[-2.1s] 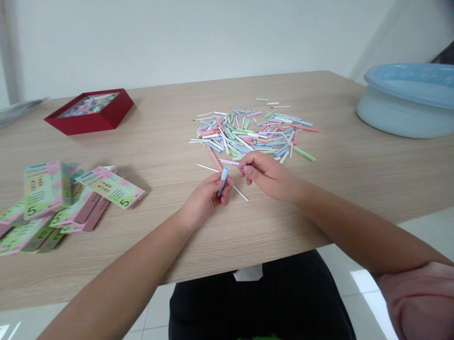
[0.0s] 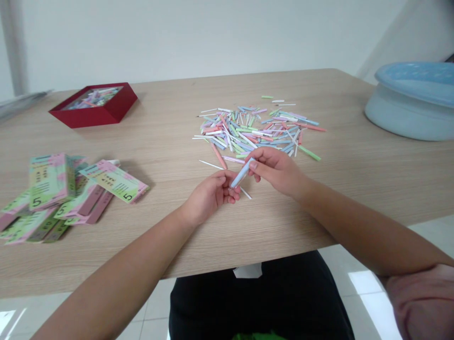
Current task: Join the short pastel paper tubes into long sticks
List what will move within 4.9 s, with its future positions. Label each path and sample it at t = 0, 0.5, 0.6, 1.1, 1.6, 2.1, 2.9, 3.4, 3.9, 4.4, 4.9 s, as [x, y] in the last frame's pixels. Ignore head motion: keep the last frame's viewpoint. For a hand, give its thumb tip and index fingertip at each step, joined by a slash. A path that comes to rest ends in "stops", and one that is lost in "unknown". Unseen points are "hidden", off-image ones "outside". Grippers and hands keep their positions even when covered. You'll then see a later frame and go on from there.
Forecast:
light blue pen barrel tube: [241, 174] [239, 165] [235, 165] [232, 169] [232, 166] [226, 169] [211, 190] [222, 205] stops
left hand: [230, 179]/[237, 180] [232, 174]/[229, 172] [227, 169]/[225, 168] [224, 166]/[223, 160] [220, 162]/[220, 160] [214, 161]/[213, 154] [219, 173]/[218, 170] [239, 179]/[236, 187] [236, 180]/[234, 187] [235, 178]/[234, 186] [233, 177]/[233, 183]
right hand: [247, 165]/[245, 164] [247, 160]/[249, 158] [244, 166]/[246, 163] [241, 171]/[240, 171] [245, 164]/[238, 164] [242, 166]/[236, 168] [237, 173]/[240, 174] [236, 173]/[237, 178] [242, 166]/[249, 172] [239, 171]/[246, 174] [239, 172]/[246, 173]

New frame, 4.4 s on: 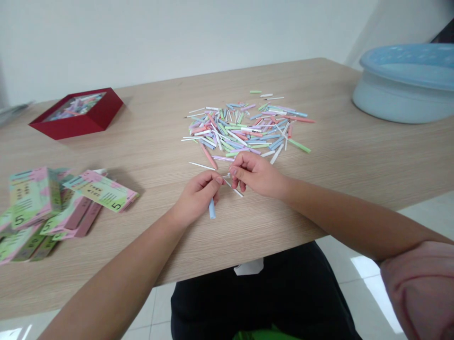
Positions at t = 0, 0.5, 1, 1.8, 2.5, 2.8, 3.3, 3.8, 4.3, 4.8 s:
light blue pen barrel tube: [212, 206] [210, 205] [210, 204] [211, 206] [213, 208] [212, 208] [209, 195] [212, 194] [225, 177] [228, 181]
small lavender pen plunger: [233, 176] hidden hidden hidden [229, 173] [228, 174] [224, 182] [220, 199] hidden hidden
left hand: [223, 178]/[223, 186] [222, 177]/[223, 183] [223, 177]/[222, 183] [225, 176]/[223, 183] [226, 177]/[223, 187] [226, 177]/[224, 186] [211, 165]/[214, 175] [208, 162]/[214, 177] [226, 180]/[228, 190] [234, 190]/[237, 192]
right hand: [226, 170]/[234, 173] [226, 172]/[234, 172] [227, 172]/[233, 173] [229, 170]/[234, 172] [227, 183]/[219, 169] [230, 171]/[223, 174] [226, 185]/[221, 183] [224, 204]/[217, 204] [229, 171]/[232, 174] [233, 172]/[231, 172]

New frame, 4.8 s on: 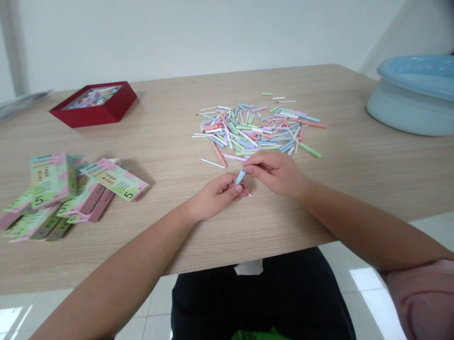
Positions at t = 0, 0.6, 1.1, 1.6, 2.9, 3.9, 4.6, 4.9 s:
light blue pen barrel tube: [240, 178] [224, 164] [225, 167] [221, 165] [219, 177] [219, 175] [216, 174] [222, 172]
thin white pen refill: [247, 192] [242, 187] [244, 179] [243, 183] [243, 183] [247, 178] [247, 168] [246, 170]
left hand: [245, 188]/[247, 190] [233, 174]/[237, 172] [231, 175]/[231, 177] [228, 174]/[227, 174] [217, 179]/[216, 181] [214, 179]/[212, 180] [213, 176]/[213, 176] [217, 175]/[214, 177]
right hand: [246, 170]/[243, 170] [239, 183]/[242, 183] [255, 178]/[252, 180] [256, 181]/[252, 183] [256, 184]/[253, 187] [255, 179]/[253, 178] [257, 172]/[250, 173] [252, 172]/[249, 174]

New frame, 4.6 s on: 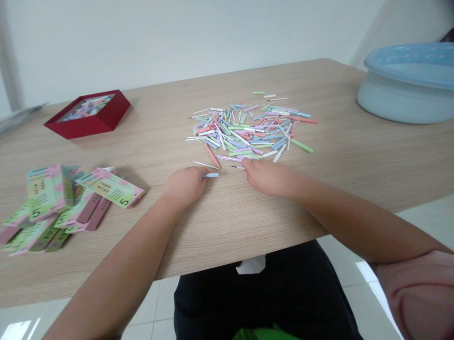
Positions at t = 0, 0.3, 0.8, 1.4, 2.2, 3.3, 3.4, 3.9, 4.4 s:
thin white pen refill: [240, 168] [239, 170] [233, 170] [232, 175] [233, 177] [229, 176] [229, 176] [236, 169] [244, 161]
left hand: [207, 178]/[208, 178] [211, 177]/[209, 179] [222, 177]/[219, 182] [225, 180]/[220, 187] [225, 182]/[220, 188] [225, 177]/[223, 176] [224, 176]/[223, 175] [228, 178]/[226, 181] [229, 181]/[226, 178]
right hand: [250, 171]/[244, 172] [246, 172]/[243, 174] [237, 171]/[244, 175] [237, 176]/[246, 177] [237, 178]/[245, 178] [232, 180]/[236, 184] [232, 180]/[232, 182] [227, 182]/[221, 178] [238, 163]/[236, 165]

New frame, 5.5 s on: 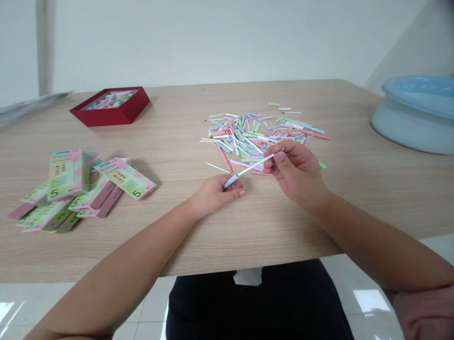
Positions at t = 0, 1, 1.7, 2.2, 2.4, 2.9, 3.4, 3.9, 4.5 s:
light blue pen barrel tube: [231, 181] [233, 185] [233, 184] [233, 184] [235, 184] [234, 185] [243, 186] [241, 191] hidden
thin white pen refill: [256, 164] [248, 176] [249, 176] [248, 175] [249, 174] [249, 176] [251, 180] [247, 187] [246, 185]
left hand: [247, 193]/[241, 190] [248, 195]/[240, 196] [247, 196]/[237, 198] [246, 193]/[242, 191] [246, 194]/[240, 194] [245, 189]/[240, 196] [244, 187]/[246, 198] [243, 193]/[236, 207] [245, 189]/[242, 203]
right hand: [275, 155]/[272, 154] [254, 175]/[251, 172] [255, 176]/[252, 173] [255, 174]/[252, 171] [255, 173]/[253, 170] [255, 174]/[254, 171] [255, 182]/[251, 180] [251, 191]/[248, 188] [250, 186]/[249, 184]

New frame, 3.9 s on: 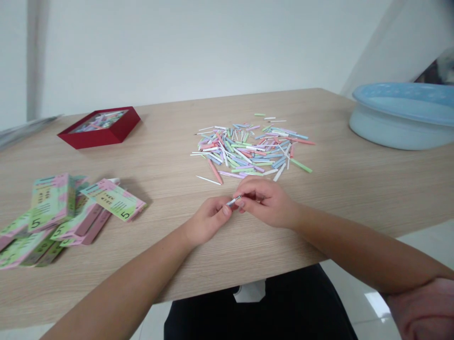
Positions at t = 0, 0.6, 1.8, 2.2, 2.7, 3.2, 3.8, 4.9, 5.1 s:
thin white pen refill: [234, 200] [234, 197] [231, 198] [225, 193] [221, 188] [219, 186] [234, 196] [230, 201] hidden
light blue tapered pen tube: hidden hidden hidden hidden [276, 164] [267, 159] [250, 185] [245, 192] [241, 197]
left hand: [230, 207]/[227, 220] [233, 202]/[233, 215] [230, 199]/[222, 219] [224, 195]/[216, 218] [221, 190]/[214, 215] [221, 186]/[213, 210] [233, 197]/[217, 216] [229, 199]/[223, 215] [226, 209]/[232, 205]
right hand: [237, 204]/[234, 201] [236, 199]/[236, 197] [234, 203]/[231, 202] [247, 177]/[242, 177] [280, 164]/[278, 165] [259, 163]/[258, 161] [245, 195]/[242, 187] [241, 201]/[236, 197] [240, 206]/[233, 200]

